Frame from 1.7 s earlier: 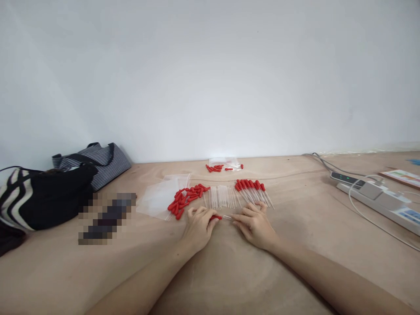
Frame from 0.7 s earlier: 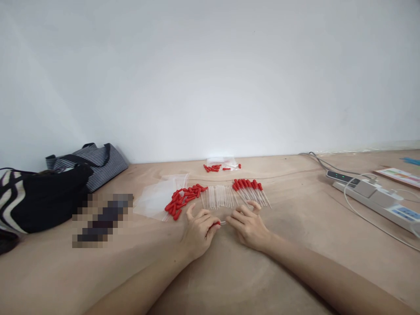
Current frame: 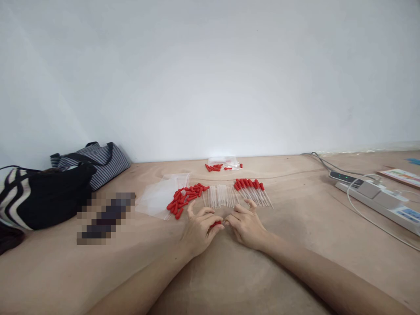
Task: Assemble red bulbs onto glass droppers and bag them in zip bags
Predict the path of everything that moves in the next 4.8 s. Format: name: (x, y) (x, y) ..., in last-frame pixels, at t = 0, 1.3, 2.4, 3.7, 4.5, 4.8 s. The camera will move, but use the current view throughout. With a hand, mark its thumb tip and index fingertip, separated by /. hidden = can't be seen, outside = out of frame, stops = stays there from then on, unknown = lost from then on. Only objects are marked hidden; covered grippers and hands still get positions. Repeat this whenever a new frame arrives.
red rubber bulb: (216, 224) (233, 185) stops
clear glass dropper tube: (226, 222) (239, 196) hidden hidden hidden hidden
red rubber bulb: hidden hidden (192, 203) (211, 222) (214, 220) (214, 219)
clear glass dropper tube: hidden hidden hidden (235, 214) (226, 220) (225, 218)
left hand: (221, 224)/(223, 227) (190, 208)/(186, 204) (195, 204)/(198, 204) (212, 227)/(215, 228) (215, 222)/(216, 223) (215, 221)/(216, 221)
right hand: (231, 221)/(229, 226) (240, 193)/(239, 196) (234, 190)/(237, 196) (240, 215)/(238, 218) (230, 221)/(225, 221) (231, 220)/(224, 219)

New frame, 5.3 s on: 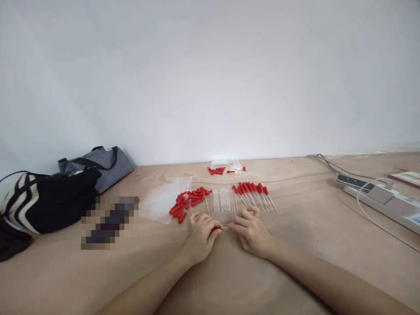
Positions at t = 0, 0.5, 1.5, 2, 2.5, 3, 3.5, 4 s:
red rubber bulb: (217, 228) (217, 230) (215, 230) (234, 190) stops
clear glass dropper tube: (227, 228) (226, 229) (228, 229) (240, 200) hidden hidden hidden hidden
clear glass dropper tube: hidden hidden hidden hidden hidden hidden (242, 205) (236, 226)
left hand: (219, 229)/(221, 233) (220, 231)/(221, 235) (218, 232)/(218, 233) (196, 212)/(195, 205) (191, 213)/(184, 210) (184, 214)/(183, 217) (215, 227)/(216, 227) (217, 230)/(221, 230)
right hand: (235, 229)/(229, 232) (231, 228)/(229, 232) (231, 229)/(233, 231) (239, 195)/(240, 198) (235, 196)/(238, 200) (237, 198)/(238, 200) (240, 204)/(243, 211) (240, 230)/(237, 225)

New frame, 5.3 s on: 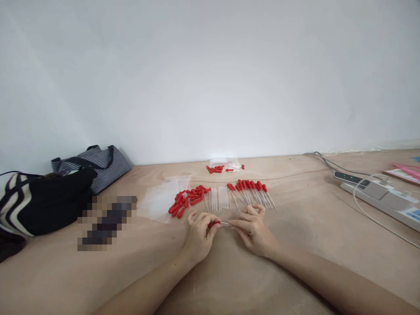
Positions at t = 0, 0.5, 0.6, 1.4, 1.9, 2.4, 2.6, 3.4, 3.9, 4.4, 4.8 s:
red rubber bulb: (215, 224) (218, 230) (218, 232) (216, 220) (232, 187) hidden hidden hidden hidden hidden hidden
clear glass dropper tube: (227, 225) (229, 229) (229, 231) (229, 225) (238, 196) hidden hidden hidden hidden hidden hidden
red rubber bulb: hidden hidden hidden hidden (182, 210) (199, 215) (216, 227) (221, 225) (219, 221) (221, 228) (219, 230)
clear glass dropper tube: hidden hidden hidden hidden hidden hidden hidden (234, 222) (230, 223) (229, 228) (228, 229)
left hand: (218, 223)/(219, 226) (223, 230)/(223, 234) (223, 230)/(223, 235) (218, 227)/(217, 216) (184, 212)/(179, 209) (198, 215)/(197, 216) (215, 226)/(213, 228) (220, 224)/(226, 224) (219, 221)/(223, 223) (222, 227)/(224, 232) (223, 229)/(223, 234)
right hand: (234, 227)/(227, 225) (235, 228)/(232, 233) (234, 229)/(232, 234) (234, 224)/(235, 228) (241, 192)/(242, 195) (235, 196)/(238, 200) (238, 199)/(238, 202) (238, 220)/(236, 224) (234, 224)/(231, 227) (235, 227)/(233, 231) (232, 226)/(232, 232)

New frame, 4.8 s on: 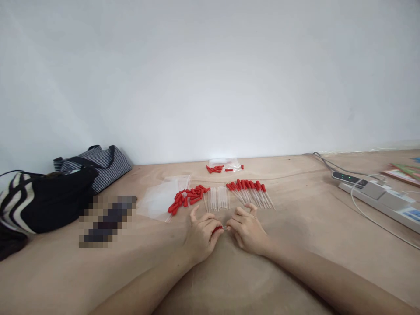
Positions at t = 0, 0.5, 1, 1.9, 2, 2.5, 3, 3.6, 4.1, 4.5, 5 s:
red rubber bulb: (218, 228) (214, 224) (233, 183) hidden hidden hidden hidden hidden hidden hidden hidden
clear glass dropper tube: (226, 227) (224, 224) (240, 194) hidden hidden hidden hidden hidden hidden hidden hidden
clear glass dropper tube: hidden hidden hidden hidden hidden (234, 200) (229, 223) (227, 224) (226, 226) stops
left hand: (221, 228)/(222, 232) (218, 224)/(217, 227) (193, 210)/(191, 198) (191, 202)/(193, 202) (191, 203)/(194, 203) (212, 228)/(220, 225) (217, 223)/(222, 224) (216, 220)/(220, 224) (219, 226)/(220, 231) (218, 228)/(221, 232) (221, 230)/(220, 235)
right hand: (231, 225)/(230, 231) (229, 225)/(228, 226) (242, 195)/(243, 204) (227, 193)/(232, 197) (229, 194)/(233, 197) (235, 200)/(235, 202) (233, 227)/(229, 227) (231, 230)/(230, 231) (239, 226)/(230, 228) (237, 229)/(231, 232) (230, 229)/(230, 233)

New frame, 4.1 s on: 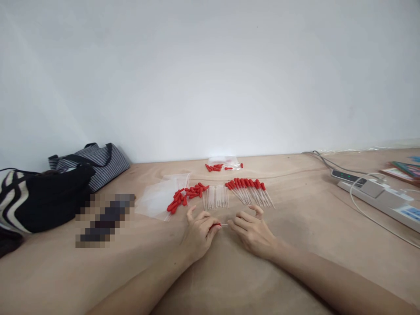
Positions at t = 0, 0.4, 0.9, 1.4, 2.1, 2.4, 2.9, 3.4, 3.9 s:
red rubber bulb: (217, 225) (218, 227) (217, 229) (216, 226) (215, 217) (230, 186) hidden hidden hidden
clear glass dropper tube: (226, 225) (226, 228) (225, 228) (224, 226) (225, 220) (236, 195) hidden hidden hidden
red rubber bulb: hidden hidden hidden hidden hidden hidden (185, 201) (193, 205) (217, 225)
left hand: (218, 224)/(220, 229) (218, 227)/(221, 231) (220, 228)/(220, 233) (221, 227)/(219, 230) (216, 220)/(217, 212) (196, 210)/(194, 196) (186, 205)/(182, 202) (190, 208)/(190, 209) (214, 228)/(220, 220)
right hand: (239, 225)/(229, 226) (237, 228)/(230, 231) (230, 227)/(229, 232) (229, 224)/(230, 232) (229, 219)/(230, 226) (234, 192)/(234, 195) (230, 193)/(232, 197) (229, 194)/(231, 196) (242, 223)/(241, 227)

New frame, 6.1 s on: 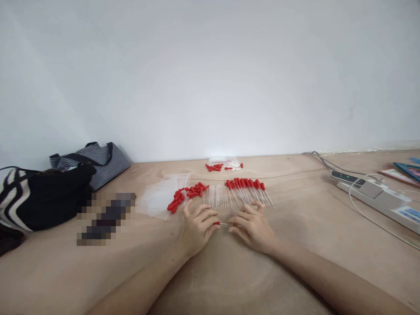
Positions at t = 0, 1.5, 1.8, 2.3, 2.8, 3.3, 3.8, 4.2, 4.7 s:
red rubber bulb: (216, 224) hidden (224, 198) (228, 188) stops
clear glass dropper tube: (226, 225) hidden (234, 205) (234, 202) stops
clear glass dropper tube: hidden hidden hidden hidden (238, 228) (237, 229) (231, 222) (231, 223) (230, 226)
left hand: (220, 224)/(221, 226) (182, 202)/(180, 201) (187, 198)/(189, 191) (187, 196)/(189, 195) (216, 230)/(221, 228) (224, 228)/(230, 226) (220, 221)/(225, 222) (220, 221)/(226, 223) (223, 225)/(226, 230)
right hand: (230, 227)/(229, 225) (231, 200)/(232, 200) (237, 211)/(239, 210) (230, 194)/(237, 204) (248, 224)/(250, 228) (241, 225)/(236, 227) (238, 223)/(232, 224) (238, 224)/(231, 224) (240, 227)/(230, 228)

